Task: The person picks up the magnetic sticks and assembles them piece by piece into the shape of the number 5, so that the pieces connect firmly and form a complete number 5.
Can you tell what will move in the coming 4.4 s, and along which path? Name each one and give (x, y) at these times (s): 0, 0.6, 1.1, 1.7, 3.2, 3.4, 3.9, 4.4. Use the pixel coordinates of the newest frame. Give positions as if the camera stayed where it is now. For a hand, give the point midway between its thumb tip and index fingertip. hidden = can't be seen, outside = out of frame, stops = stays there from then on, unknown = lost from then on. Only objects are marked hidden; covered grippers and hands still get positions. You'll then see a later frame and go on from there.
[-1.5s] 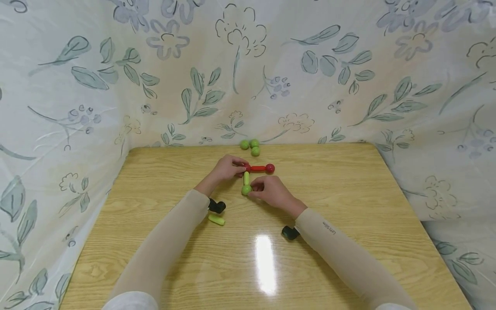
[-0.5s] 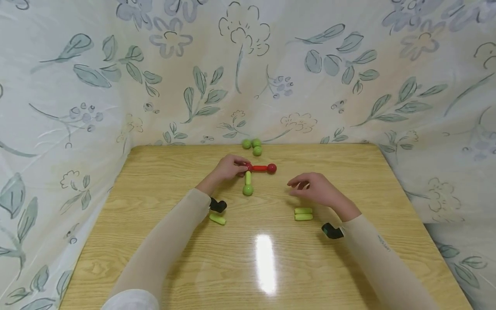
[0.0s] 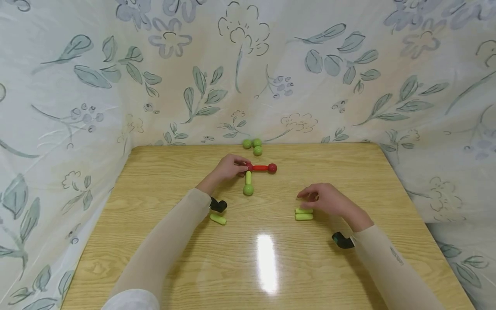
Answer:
light green magnetic stick: (304, 210) (303, 209) (302, 207) (294, 200) (268, 185) (265, 186) (259, 188) (260, 188)
left hand: (250, 166) (250, 165) (251, 166) (248, 164) (249, 190) stops
right hand: (301, 202) (305, 208) (304, 207) (297, 201) (269, 185) (267, 186) (262, 188) (262, 189)

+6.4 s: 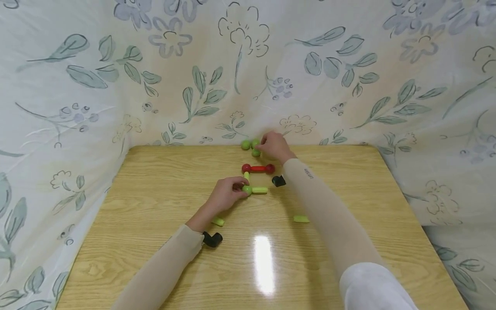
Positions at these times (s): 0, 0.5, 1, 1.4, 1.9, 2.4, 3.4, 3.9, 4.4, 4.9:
green magnetic ball: (256, 152) (257, 153) (261, 154) (264, 153) (270, 155) (274, 156) (280, 167) (280, 177) (277, 186) (274, 189)
right hand: (260, 148) (259, 151) (262, 152) (265, 153) (271, 154) (276, 155) (282, 166) (282, 177) (279, 186) (276, 189)

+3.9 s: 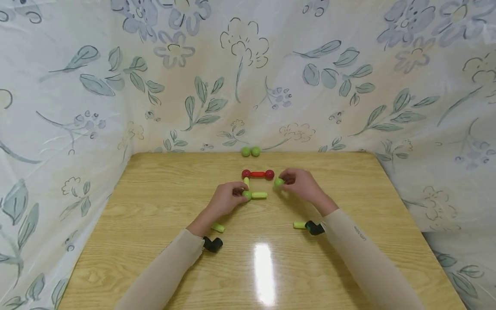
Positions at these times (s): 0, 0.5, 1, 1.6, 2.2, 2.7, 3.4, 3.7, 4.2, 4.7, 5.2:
light green magnetic stick: (301, 225) (301, 225) (301, 225) (301, 225) (301, 225) (301, 225) (301, 225) (301, 225) (295, 220) (285, 213) (279, 209)
green magnetic ball: (279, 183) (277, 192) (273, 195) stops
right hand: (281, 183) (279, 192) (275, 195) (275, 196) (280, 196) (295, 203) (302, 224) (302, 226) (297, 221) (287, 213) (282, 210)

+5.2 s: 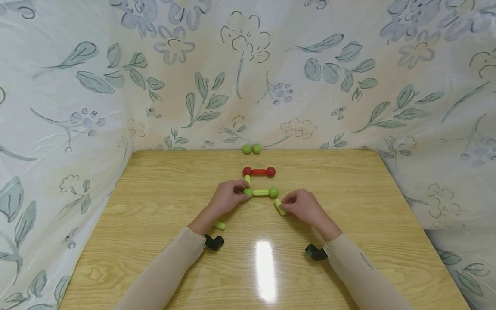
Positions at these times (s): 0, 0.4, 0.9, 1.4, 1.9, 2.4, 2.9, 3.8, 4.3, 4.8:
left hand: (251, 193) (252, 193) (252, 193) (252, 193) (252, 193) (252, 193) (252, 193) (252, 192) (246, 173) (243, 150)
right hand: (283, 207) (280, 205) (278, 206) (278, 205) (278, 200) (276, 187) (275, 190) stops

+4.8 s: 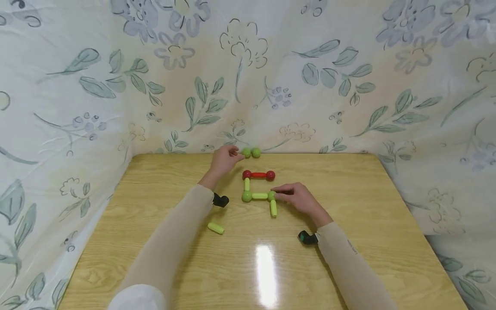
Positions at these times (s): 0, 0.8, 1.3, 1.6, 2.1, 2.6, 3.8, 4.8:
green magnetic ball: (246, 152) (246, 153) (247, 154) (247, 153) (246, 154) (243, 154) (242, 169) (241, 173)
left hand: (242, 153) (247, 151) (249, 152) (249, 154) (247, 154) (245, 156) (243, 170) (242, 174)

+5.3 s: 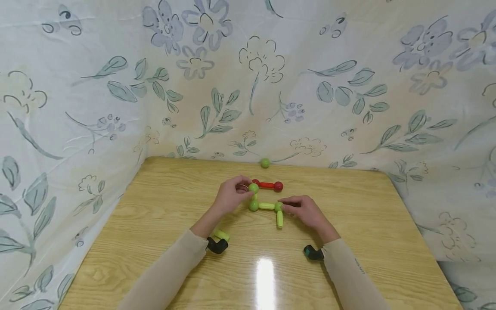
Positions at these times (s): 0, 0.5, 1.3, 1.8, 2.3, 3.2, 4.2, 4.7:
green magnetic ball: (253, 189) (260, 199) (266, 217) (272, 228) (275, 232) stops
left hand: (255, 189) (262, 200) (269, 218) (275, 230) (277, 234) stops

